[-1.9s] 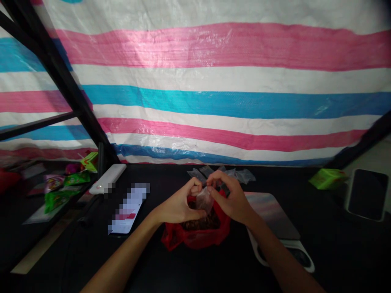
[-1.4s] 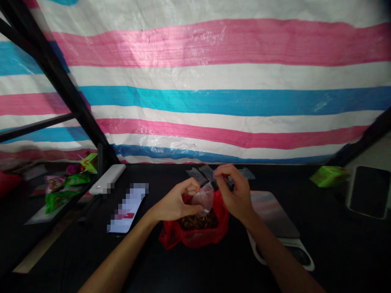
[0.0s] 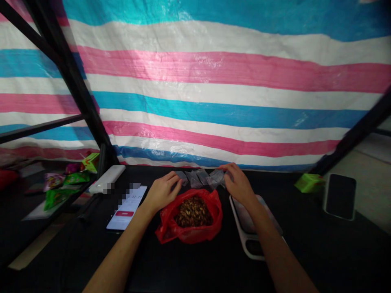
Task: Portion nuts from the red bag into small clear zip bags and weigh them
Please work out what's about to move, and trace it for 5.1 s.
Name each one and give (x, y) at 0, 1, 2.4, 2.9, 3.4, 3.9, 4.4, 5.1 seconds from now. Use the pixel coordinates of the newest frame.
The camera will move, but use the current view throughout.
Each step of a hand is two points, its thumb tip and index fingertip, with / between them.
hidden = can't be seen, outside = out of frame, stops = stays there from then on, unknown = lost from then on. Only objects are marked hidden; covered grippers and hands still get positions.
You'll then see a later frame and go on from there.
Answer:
small clear zip bag for nuts: (216, 177) (188, 184) (181, 186) (182, 189) (181, 187) (179, 183) (187, 193) (187, 196)
small clear plastic scoop cup: hidden (208, 188) (201, 208) (210, 207) (203, 204) (205, 199) (198, 192) (195, 193)
left hand: (181, 181)/(181, 186) (195, 191)/(192, 172) (186, 188)/(185, 189) (189, 189)/(189, 190) (191, 189)/(193, 191) (189, 184)/(185, 183) (189, 199)/(193, 185) (197, 199)/(198, 189)
right hand: (227, 176)/(217, 170) (201, 185)/(199, 187) (207, 213)/(198, 206) (219, 212)/(208, 203) (206, 211)/(199, 203) (204, 204)/(200, 195) (203, 198)/(199, 187) (201, 198)/(189, 183)

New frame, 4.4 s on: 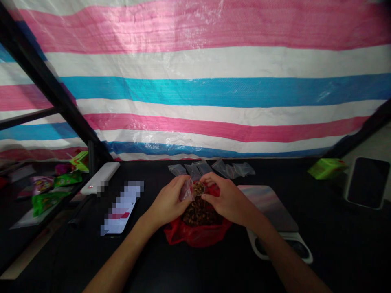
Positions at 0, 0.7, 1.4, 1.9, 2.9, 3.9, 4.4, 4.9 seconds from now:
small clear zip bag for nuts: (186, 190) (187, 195) (185, 191) (181, 194) (179, 187) (180, 188) (178, 185) (177, 184)
small clear plastic scoop cup: (199, 189) (195, 192) (194, 185) (212, 195) (204, 197) (200, 196) (204, 191) (200, 194)
left hand: (189, 197)/(193, 180) (198, 198)/(198, 186) (195, 192)/(193, 186) (191, 199)/(188, 194) (191, 188)/(188, 186) (192, 190)/(190, 185) (190, 187)/(189, 184) (189, 184)/(187, 181)
right hand: (204, 196)/(200, 184) (202, 196)/(188, 180) (203, 186)/(193, 180) (217, 200)/(210, 194) (215, 204)/(201, 195) (204, 201)/(199, 193) (206, 198)/(196, 181) (203, 201)/(193, 183)

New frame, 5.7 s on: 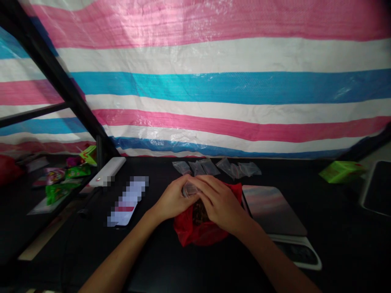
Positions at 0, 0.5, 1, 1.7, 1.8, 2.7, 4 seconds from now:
small clear zip bag for nuts: (187, 190) (184, 190) (181, 200) (177, 200) (177, 198) (176, 176) (177, 180)
red plastic bag of nuts: (202, 218) (202, 218) (205, 211) (207, 206) stops
small clear plastic scoop cup: (192, 189) (198, 184) (212, 196) (213, 197) (211, 197) (209, 183) (207, 179)
left hand: (200, 193)/(198, 186) (198, 192)/(192, 190) (187, 213)/(186, 201) (190, 181)/(193, 185) (189, 180)/(193, 186) (189, 176)/(185, 173) (184, 175)/(183, 176)
right hand: (202, 193)/(186, 177) (207, 191)/(192, 180) (219, 202)/(208, 195) (219, 204)/(209, 196) (215, 202)/(206, 195) (211, 186)/(210, 177) (210, 184)/(205, 176)

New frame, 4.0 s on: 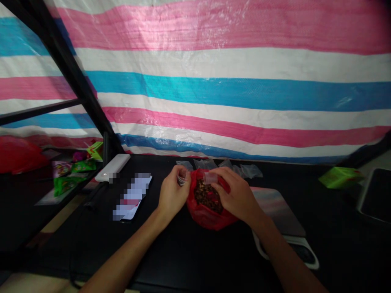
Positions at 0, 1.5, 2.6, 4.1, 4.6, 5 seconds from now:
small clear zip bag for nuts: (182, 178) (186, 214) (205, 186) (233, 177) (271, 204) (269, 211)
small clear plastic scoop cup: (211, 178) (204, 193) (212, 182) (207, 189) (214, 194) (214, 194)
left hand: (189, 174)/(188, 175) (199, 206)/(195, 213) (213, 186)/(211, 182) (215, 192)/(206, 173) (212, 190)/(215, 187) (219, 199)/(220, 207)
right hand: (214, 183)/(209, 175) (208, 198)/(201, 190) (219, 183)/(210, 176) (255, 175)/(251, 174) (275, 191)/(271, 193) (273, 197)/(266, 197)

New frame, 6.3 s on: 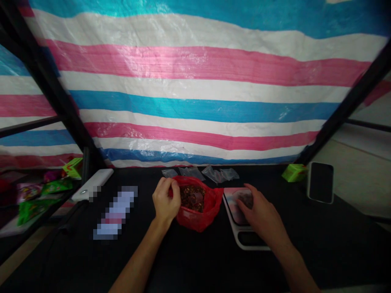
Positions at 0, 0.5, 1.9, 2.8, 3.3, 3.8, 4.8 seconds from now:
small clear zip bag for nuts: (244, 199) (204, 195) (228, 194) (245, 206) (245, 206) (244, 197) (192, 188)
left hand: (175, 182)/(177, 191) (167, 179)/(171, 186) (169, 181)/(171, 190) (167, 180)/(170, 187) (167, 180)/(170, 188) (178, 187)/(183, 185) (186, 183)/(189, 185)
right hand: (239, 198)/(243, 184) (203, 201)/(196, 181) (221, 194)/(218, 180) (272, 186)/(267, 186) (266, 189)/(260, 189) (236, 197)/(237, 197) (188, 177)/(185, 177)

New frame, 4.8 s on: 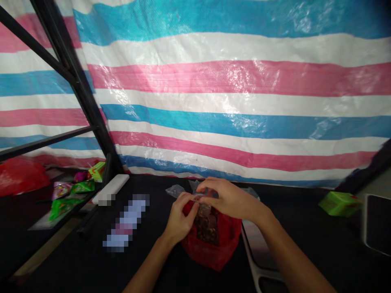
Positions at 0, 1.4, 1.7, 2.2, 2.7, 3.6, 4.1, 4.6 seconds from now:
small clear zip bag for nuts: (204, 208) (197, 204) (198, 205) (199, 204) (200, 206) (163, 188) (162, 195) (161, 204)
empty small clear zip bag: (175, 191) (175, 191) (175, 191) (175, 191) (175, 191) (175, 191) (184, 193) (194, 190)
left hand: (198, 202)/(201, 204) (191, 194)/(197, 195) (193, 196)/(198, 195) (194, 195)/(198, 194) (196, 197)/(197, 196) (162, 186)/(163, 185) (181, 199)/(187, 192) (187, 193)/(189, 188)
right hand: (200, 199)/(196, 197) (205, 194)/(191, 181) (205, 194)/(191, 179) (203, 193)/(190, 178) (201, 196)/(188, 184) (203, 177)/(196, 171) (215, 171)/(206, 168) (198, 192)/(189, 186)

